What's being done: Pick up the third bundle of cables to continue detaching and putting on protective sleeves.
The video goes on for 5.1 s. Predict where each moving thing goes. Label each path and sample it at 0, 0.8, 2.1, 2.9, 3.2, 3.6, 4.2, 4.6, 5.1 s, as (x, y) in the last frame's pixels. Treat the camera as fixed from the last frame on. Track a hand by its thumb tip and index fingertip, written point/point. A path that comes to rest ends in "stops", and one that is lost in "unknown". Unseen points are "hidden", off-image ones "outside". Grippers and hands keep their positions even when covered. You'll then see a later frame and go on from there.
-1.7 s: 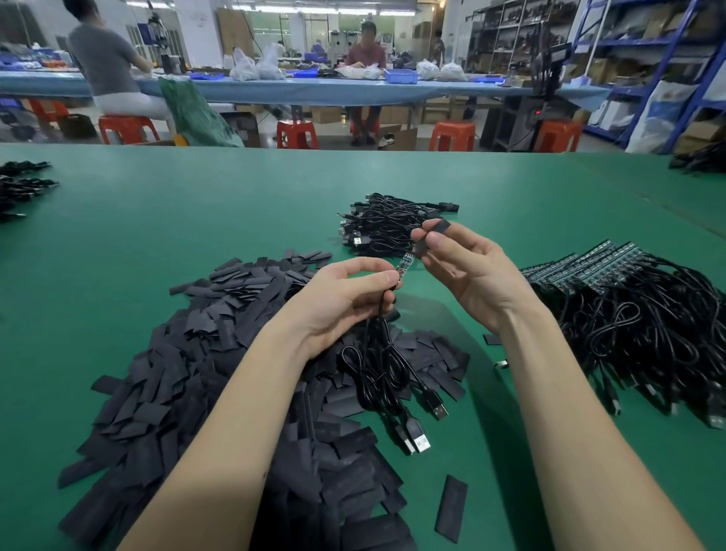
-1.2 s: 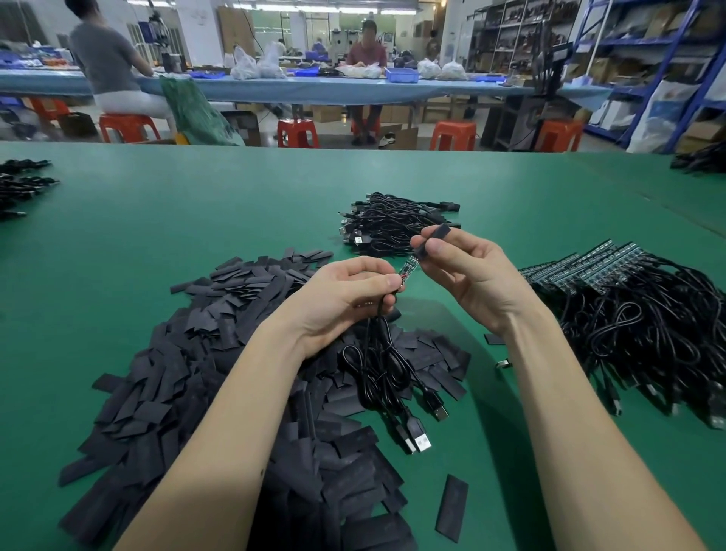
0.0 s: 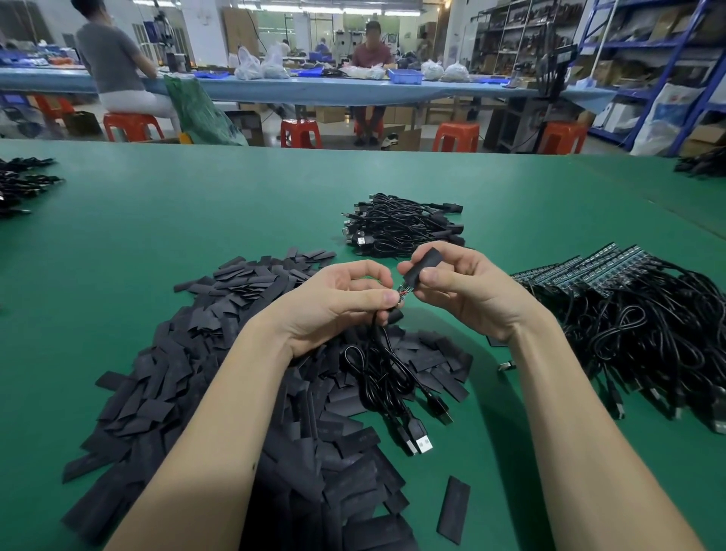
black USB cable with circuit board: (391, 356) (390, 347) (390, 350) (389, 348) (390, 348) (390, 347) (390, 345) (407, 303) (420, 210)
flat black protective sleeve: (422, 267) (428, 257) (415, 266) (405, 257) (408, 261) (407, 263) (407, 261) (433, 238) hidden
left hand: (397, 304)/(393, 287) (403, 282)/(402, 277) (407, 287)/(395, 281) (405, 282)/(392, 277) (406, 282)/(395, 276) (406, 282)/(393, 277) (406, 278)/(394, 273) (420, 315)/(396, 299) (405, 207)/(410, 196)
right hand: (417, 276)/(415, 257) (422, 260)/(413, 254) (410, 269)/(401, 269) (404, 257)/(402, 232) (406, 257)/(403, 238) (405, 257)/(404, 240) (401, 257)/(403, 237) (430, 236)/(436, 218) (434, 261)/(424, 284)

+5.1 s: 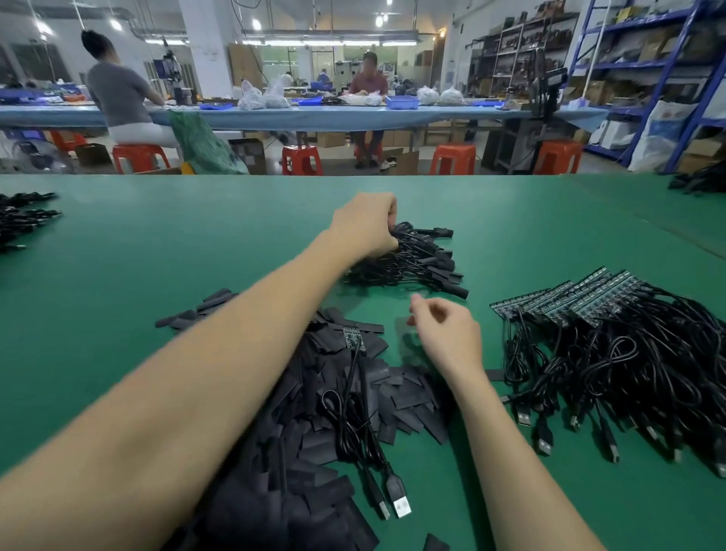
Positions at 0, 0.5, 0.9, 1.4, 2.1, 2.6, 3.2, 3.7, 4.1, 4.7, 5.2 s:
black USB cable with circuit board: (341, 417) (341, 417) (341, 417) (340, 432) (334, 417) (330, 420) (334, 423) (338, 419) (337, 397) (337, 407) (336, 410)
black USB cable with circuit board: (363, 426) (363, 426) (363, 426) (364, 437) (361, 424) (354, 426) (360, 436) (357, 433) (369, 421) (382, 416) (382, 416)
flat black protective sleeve: hidden hidden hidden hidden hidden hidden hidden hidden hidden (378, 348) (372, 331)
left hand: (386, 236)/(391, 225) (381, 242)/(380, 230) (380, 283)/(375, 276) (338, 302)/(337, 303) (364, 300)/(363, 294) (357, 307)/(361, 301) (358, 314)/(366, 304) (357, 304)/(353, 304) (355, 285)/(358, 288) (356, 310)/(351, 305) (354, 312)/(355, 308)
right hand: (418, 291)/(409, 314) (412, 300)/(410, 321) (400, 311)/(399, 325) (359, 338)/(358, 327) (365, 290)/(366, 289) (364, 292)/(358, 295) (367, 297)/(360, 304) (363, 284)/(367, 291) (360, 265)/(365, 273) (385, 357)/(373, 345) (389, 340)/(388, 337)

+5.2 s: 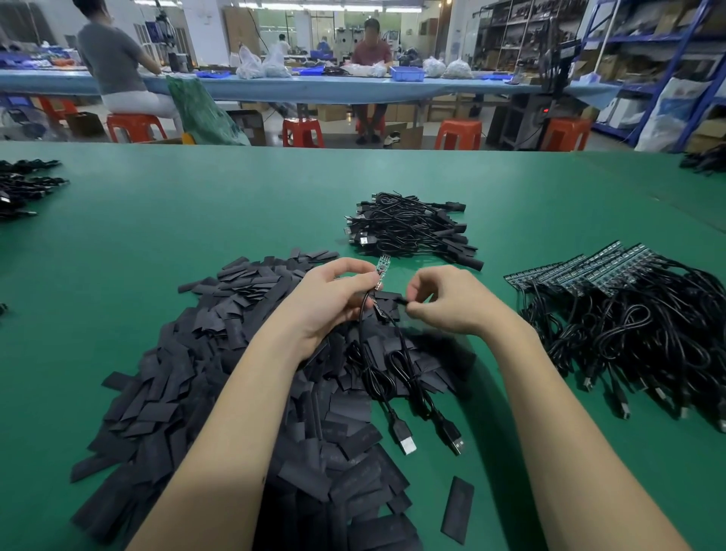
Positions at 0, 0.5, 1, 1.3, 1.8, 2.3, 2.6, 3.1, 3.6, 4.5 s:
black USB cable with circuit board: (371, 365) (370, 365) (367, 367) (366, 369) (368, 372) (369, 361) (371, 364) (372, 364) (373, 362) (382, 345)
flat black protective sleeve: (394, 298) (419, 248) (418, 251) (419, 261) (414, 271) (416, 263) (416, 264) (415, 265) (406, 265) (408, 250)
left hand: (379, 278)/(380, 274) (380, 280)/(387, 278) (383, 282)/(390, 279) (383, 293)/(392, 290) (381, 301)/(391, 297) (389, 280)/(388, 276) (389, 288)/(392, 287) (398, 284)/(391, 273) (396, 283)/(382, 278) (416, 285)/(388, 273)
right hand: (410, 307)/(410, 304) (414, 256)/(413, 240) (411, 256)/(409, 241) (413, 267)/(406, 250) (409, 287)/(404, 266) (408, 267)/(405, 257) (409, 266)/(406, 259) (406, 268)/(401, 262) (399, 266)/(391, 257) (412, 245)/(409, 231)

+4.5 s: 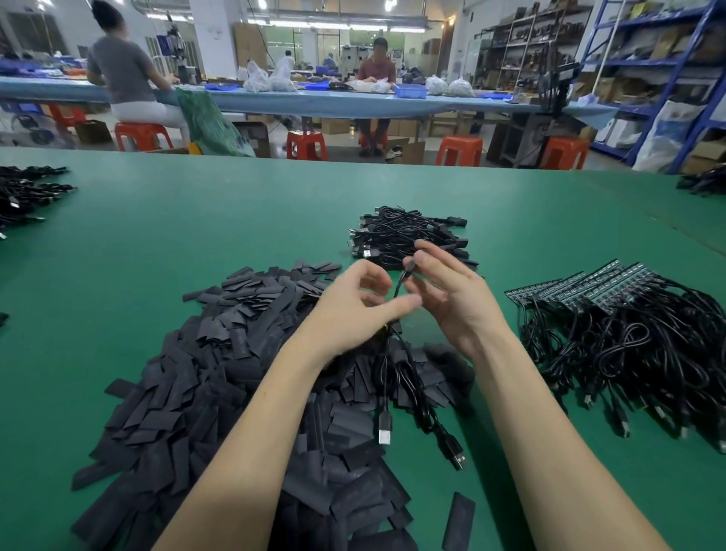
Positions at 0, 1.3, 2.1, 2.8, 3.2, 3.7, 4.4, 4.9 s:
black USB cable with circuit board: (385, 358) (423, 226) hidden hidden hidden hidden hidden hidden
black USB cable with circuit board: (410, 386) (410, 386) (411, 385) (382, 375) (383, 380) (382, 380) (380, 386) (380, 388)
flat black protective sleeve: hidden hidden hidden hidden (398, 314) (398, 316) (434, 257) (430, 260)
left hand: (419, 299)/(391, 286) (401, 222)/(417, 221) (385, 276)/(385, 275) (378, 285)/(374, 275) (388, 290)/(384, 278) (383, 288)/(383, 279) (394, 291)/(400, 281) (400, 294)/(406, 282)
right hand: (416, 259)/(413, 246) (427, 293)/(418, 301) (386, 332)/(390, 326) (401, 309)/(391, 292) (403, 317)/(398, 305) (397, 327)/(406, 318) (430, 255)/(432, 245) (420, 261)/(427, 252)

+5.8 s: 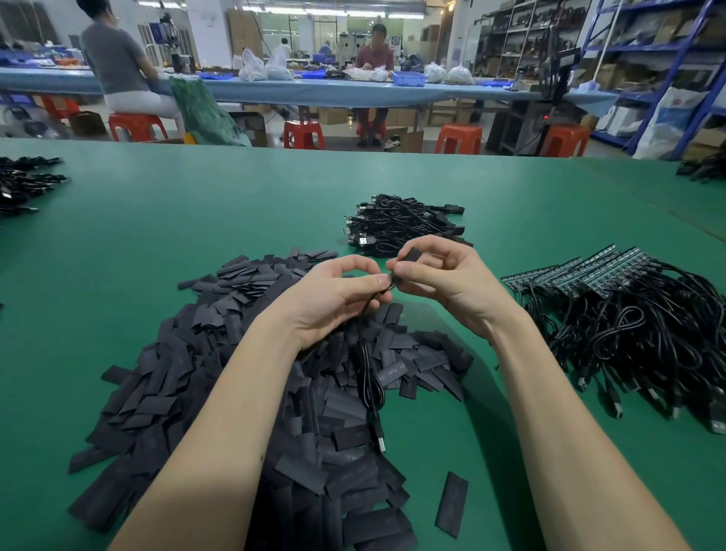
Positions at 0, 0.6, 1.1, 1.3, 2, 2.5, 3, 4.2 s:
black USB cable with circuit board: (369, 374) (379, 354) stops
flat black protective sleeve: (406, 262) (426, 253) (423, 255) (423, 255) (408, 260) stops
left hand: (391, 281)/(382, 273) (402, 281)/(401, 270) (401, 281)/(402, 275) (402, 280)/(404, 272) (399, 277)/(399, 265) stops
right hand: (397, 269)/(400, 257) (420, 251)/(414, 253) (415, 252)/(408, 254) (413, 254)/(407, 256) (406, 254)/(403, 242) (406, 252)/(408, 235) (406, 250)/(409, 234) (415, 247)/(415, 235)

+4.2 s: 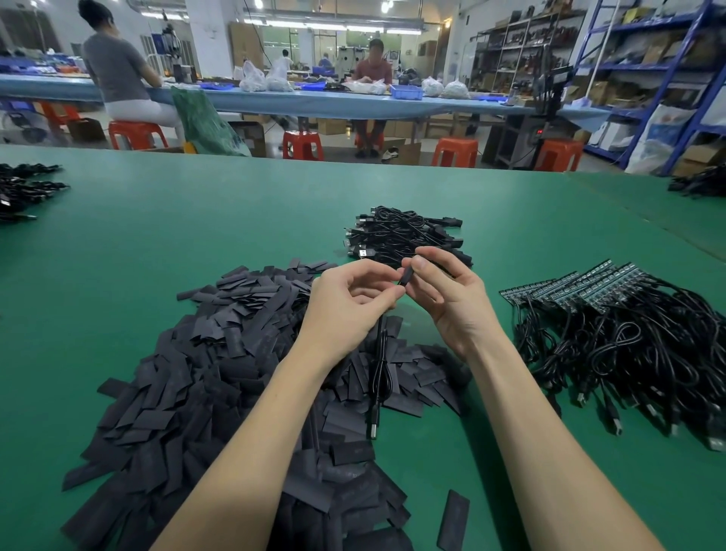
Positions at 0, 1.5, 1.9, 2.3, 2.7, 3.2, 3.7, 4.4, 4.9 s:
black USB cable with circuit board: (378, 367) (380, 369) (382, 367) (384, 366) (382, 371) (397, 324) (410, 249) hidden hidden
flat black protective sleeve: (407, 274) (405, 278) (407, 276) (413, 275) (408, 276) (450, 256) hidden hidden hidden
left hand: (402, 290)/(402, 278) (401, 292)/(395, 285) (401, 291)/(396, 286) (404, 294)/(400, 292) (404, 290)/(399, 291) (413, 312)/(405, 300) (404, 259)/(414, 248) (409, 241)/(412, 224) (401, 245)/(405, 220)
right hand: (416, 261)/(417, 250) (406, 266)/(409, 254) (408, 264)/(414, 252) (414, 262)/(419, 249) (408, 265)/(411, 253) (454, 250)/(459, 247) (483, 269)/(459, 271) (445, 272)/(422, 283) (442, 272)/(421, 292)

